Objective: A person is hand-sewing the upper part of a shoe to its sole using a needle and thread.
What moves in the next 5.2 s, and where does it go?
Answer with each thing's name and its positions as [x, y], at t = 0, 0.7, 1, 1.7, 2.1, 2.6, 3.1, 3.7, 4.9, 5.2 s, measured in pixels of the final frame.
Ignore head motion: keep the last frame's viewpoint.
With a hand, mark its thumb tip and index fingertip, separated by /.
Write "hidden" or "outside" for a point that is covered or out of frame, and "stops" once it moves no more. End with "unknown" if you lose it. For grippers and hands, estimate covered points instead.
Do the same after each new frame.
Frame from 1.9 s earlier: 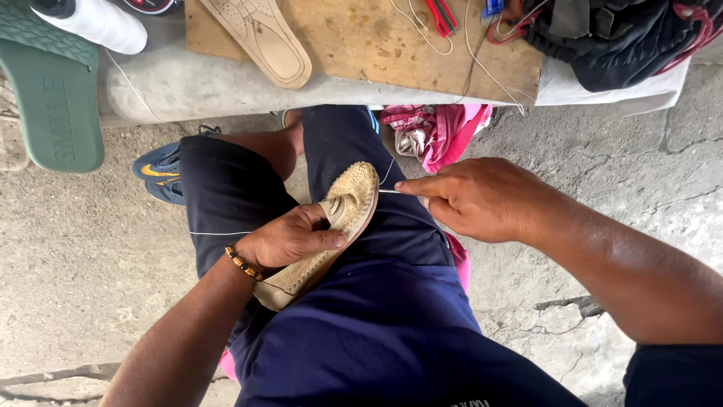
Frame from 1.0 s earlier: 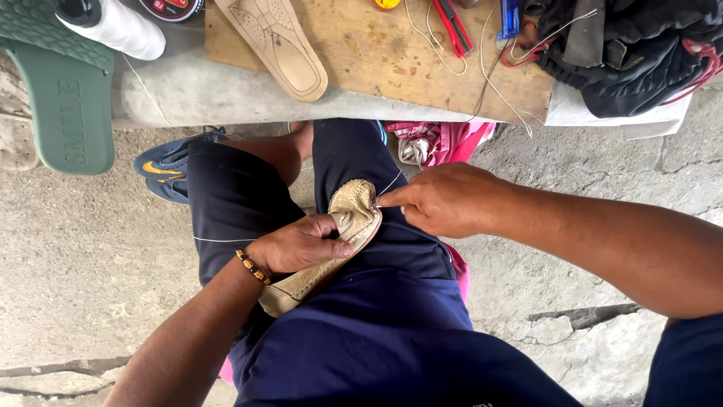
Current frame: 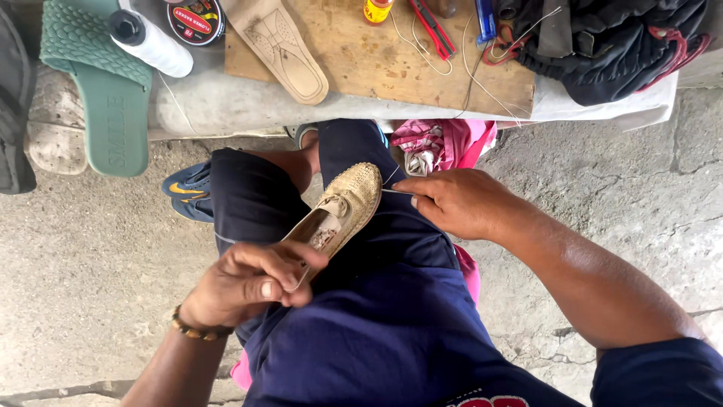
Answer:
beige loafer shoe: [325, 228] [349, 241] [346, 239] [337, 224] [330, 218] [330, 210] [327, 210] [327, 210] [329, 202] [329, 199]
stitching awl: [406, 193] [424, 213] [418, 211] [401, 184] [386, 166] [385, 158] [397, 157] [393, 157] [374, 150] [373, 150]
white sewing thread: [311, 251] [403, 198] [401, 196] [389, 176] [374, 163] [380, 154] [375, 157] [373, 160] [368, 151] [368, 152]
left hand: [278, 286]/[290, 281] [353, 240]/[362, 239] [353, 244]/[357, 251] [333, 219]/[336, 226] [329, 212]/[336, 204] [302, 223]/[321, 213] [279, 208]/[273, 178] [295, 216]/[294, 206] [334, 216]/[328, 201] [328, 211]/[324, 197]
right hand: [420, 199]/[397, 188] [431, 214]/[427, 217] [424, 210]/[417, 212] [382, 192]/[398, 193] [366, 178]/[395, 180] [352, 178]/[379, 176] [391, 163]/[387, 153] [394, 158]/[384, 152] [353, 173]/[363, 136] [351, 169]/[368, 155]

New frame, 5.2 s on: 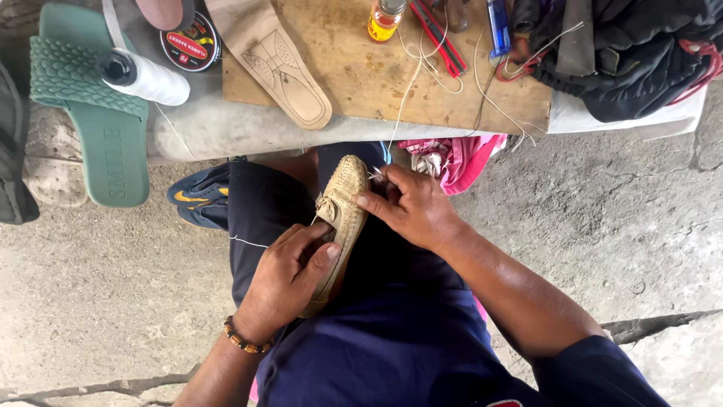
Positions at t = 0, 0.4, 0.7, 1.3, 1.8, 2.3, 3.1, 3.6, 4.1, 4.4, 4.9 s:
beige loafer shoe: [336, 228] [333, 231] [331, 235] [329, 234] [332, 240] [323, 255] [321, 252] [327, 250] [322, 252] [323, 247] [338, 240]
stitching awl: [381, 176] [387, 170] [383, 171] [409, 178] [408, 200] [392, 219] [386, 208] [381, 198] [374, 198] [401, 200] [410, 199]
white sewing thread: [375, 174] [376, 180] [372, 182] [374, 178] [376, 178] [364, 182] [363, 183] [369, 186] [364, 183] [259, 229] [295, 295]
left hand: [335, 246]/[331, 227] [307, 258]/[287, 280] [295, 274]/[273, 297] [350, 214]/[332, 162] [311, 228]/[340, 176] [340, 211]/[340, 183] [339, 210]/[338, 181] [343, 201]/[346, 182] [340, 211]/[341, 185] [277, 242]/[258, 217] [277, 323]/[290, 315]
right hand: [358, 197]/[376, 180] [358, 195]/[396, 199] [360, 195]/[395, 198] [408, 199]/[394, 188] [408, 215]/[395, 193] [402, 228]/[381, 202] [403, 218]/[375, 196] [406, 201]/[374, 195] [390, 196]/[363, 194] [417, 202]/[389, 191] [430, 208]/[406, 194]

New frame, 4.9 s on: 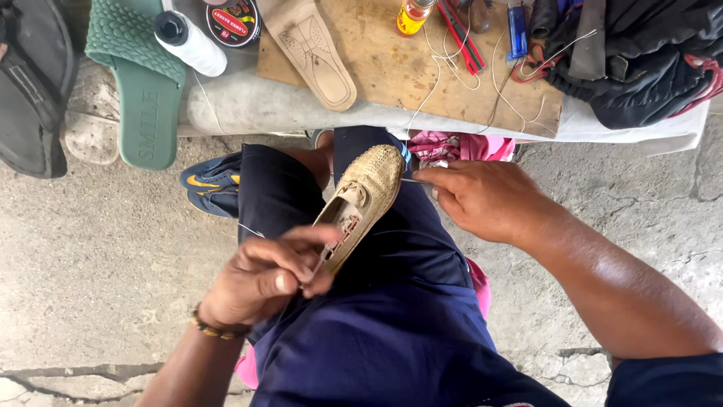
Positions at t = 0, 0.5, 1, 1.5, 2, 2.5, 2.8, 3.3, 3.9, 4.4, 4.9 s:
beige loafer shoe: [350, 217] [362, 228] [364, 222] [359, 219] [347, 214] [348, 212] [341, 213] [342, 207] [343, 206] [347, 210] [348, 209]
stitching awl: [423, 182] [430, 206] [433, 191] [409, 180] [416, 167] [407, 169] [406, 170] [413, 156] [409, 166] [453, 150] [429, 197]
white sewing thread: [311, 251] [415, 190] [419, 182] [400, 172] [391, 170] [394, 167] [388, 147] [391, 143] [397, 143] stops
left hand: [291, 277]/[305, 271] [364, 221]/[373, 220] [365, 228]/[371, 224] [356, 225]/[358, 224] [347, 218]/[343, 211] [307, 242]/[333, 227] [233, 238]/[249, 226] [331, 202]/[336, 166] [325, 196]/[328, 170] [331, 199]/[333, 180] [327, 198]/[335, 177]
right hand: [441, 190]/[418, 178] [442, 209]/[440, 211] [448, 185]/[437, 196] [397, 188]/[408, 185] [419, 174]/[426, 200] [376, 183]/[403, 182] [375, 178]/[395, 176] [414, 161]/[406, 161] [403, 173]/[397, 158] [431, 159]/[431, 158] [432, 167]/[417, 167]

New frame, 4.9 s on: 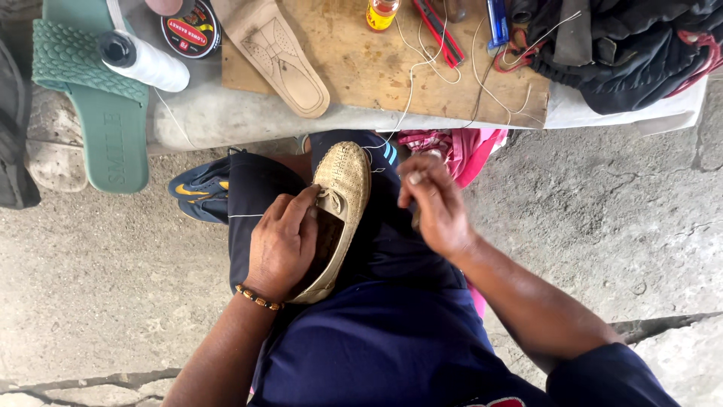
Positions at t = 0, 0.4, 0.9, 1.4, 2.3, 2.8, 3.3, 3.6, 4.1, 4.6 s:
stitching awl: [416, 203] [399, 188] [399, 186] [401, 187] [401, 174] [400, 167] [401, 175] [402, 174] [452, 183] [395, 173]
white sewing thread: [382, 146] [382, 146] [382, 146] [382, 146] [377, 162] [377, 164] [377, 169] [377, 170] [387, 164] [381, 161]
right hand: [416, 173]/[402, 173] [402, 192]/[391, 178] [404, 192]/[394, 178] [406, 193]/[396, 179] [404, 177]/[392, 168] [404, 168]/[393, 162] [405, 178]/[395, 171] [409, 178]/[401, 172] [456, 174]/[435, 176] [382, 176]/[377, 147]

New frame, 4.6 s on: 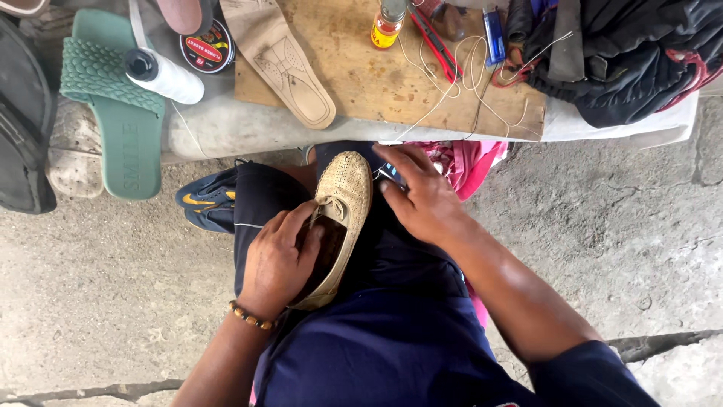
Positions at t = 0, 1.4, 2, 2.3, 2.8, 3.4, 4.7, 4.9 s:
beige loafer shoe: [334, 227] [331, 227] [328, 261] [323, 265] [327, 260] stops
stitching awl: [395, 181] [424, 201] [373, 177] [365, 189] [400, 242] [398, 242] [386, 225] [380, 224]
white sewing thread: [382, 170] [385, 172] [382, 198] stops
left hand: [321, 229]/[317, 202] [323, 260]/[313, 259] [335, 285]/[328, 273] [352, 253]/[357, 239] [343, 259]/[346, 245] [341, 257]/[347, 246] [349, 254]/[356, 239] [346, 253]/[352, 237]
right hand: [383, 184]/[378, 156] [408, 156]/[405, 156] [369, 186]/[360, 172] [359, 201]/[350, 186] [413, 256]/[391, 227] [415, 254]/[391, 231] [402, 230]/[377, 223] [389, 228]/[367, 223]

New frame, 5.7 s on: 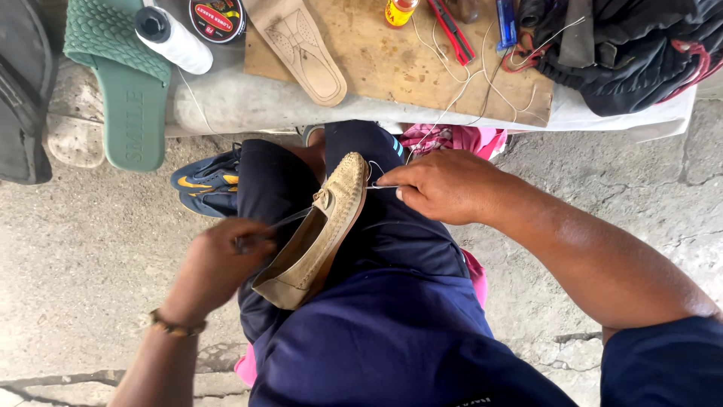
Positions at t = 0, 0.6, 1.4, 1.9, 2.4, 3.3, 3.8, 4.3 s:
beige loafer shoe: [319, 232] [319, 230] [328, 235] [321, 229] [328, 222] [325, 209] stops
stitching awl: [392, 188] [386, 190] [380, 196] [392, 172] [398, 159] [379, 160] [380, 167] [388, 170]
white sewing thread: [294, 217] [374, 170] [375, 170] [372, 167] [381, 160] [368, 165] [367, 171] [368, 171]
left hand: [278, 245]/[277, 227] [294, 232]/[306, 221] [334, 231]/[352, 210] [325, 215]/[339, 199] [327, 212]/[340, 199] [339, 226]/[317, 175] [335, 225]/[309, 183] [335, 226]/[309, 187]
right hand: [402, 190]/[382, 184] [392, 196]/[376, 188] [382, 195]/[390, 198] [354, 196]/[401, 184] [365, 174]/[390, 176] [384, 166]/[374, 157] [388, 168]/[380, 163] [396, 171]/[386, 166]

